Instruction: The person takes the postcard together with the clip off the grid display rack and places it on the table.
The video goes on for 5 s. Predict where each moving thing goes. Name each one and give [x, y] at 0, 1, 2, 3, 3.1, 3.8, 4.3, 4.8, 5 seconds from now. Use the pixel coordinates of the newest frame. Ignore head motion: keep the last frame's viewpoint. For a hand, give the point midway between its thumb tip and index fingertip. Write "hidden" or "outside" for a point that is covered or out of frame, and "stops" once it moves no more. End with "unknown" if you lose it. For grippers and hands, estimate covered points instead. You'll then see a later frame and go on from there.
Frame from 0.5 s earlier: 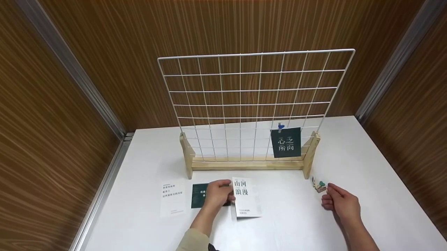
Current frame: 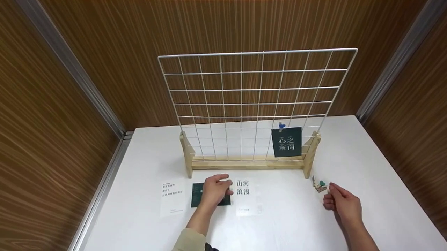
dark green postcard reading 心之所向: [287, 142] [287, 142] [287, 142] [287, 142] [287, 142] [286, 142] [290, 143] [293, 158] [293, 158]
left hand: [233, 177] [266, 144] [283, 137] [277, 134] [277, 134] [275, 143] [279, 142] [280, 146] [282, 149]
right hand: [334, 184] [325, 155] [317, 148] [285, 122] stops

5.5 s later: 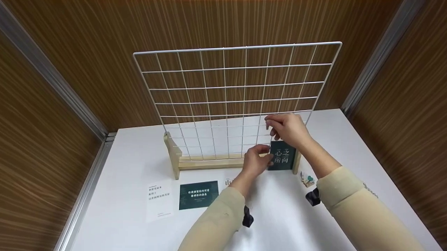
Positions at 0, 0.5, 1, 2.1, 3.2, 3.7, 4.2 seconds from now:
dark green postcard reading 心之所向: [281, 155] [282, 156] [277, 164] [264, 169] [265, 178] [269, 187] [271, 191]
small wooden clip with blue decoration: [267, 125] [267, 126] [267, 126] [269, 123] [277, 129] [302, 145] [313, 166]
left hand: [275, 151] [276, 154] [273, 158] [256, 162] [258, 171] [263, 178] [264, 183]
right hand: [269, 120] [269, 120] [269, 120] [271, 118] [281, 124] [305, 141] [319, 160]

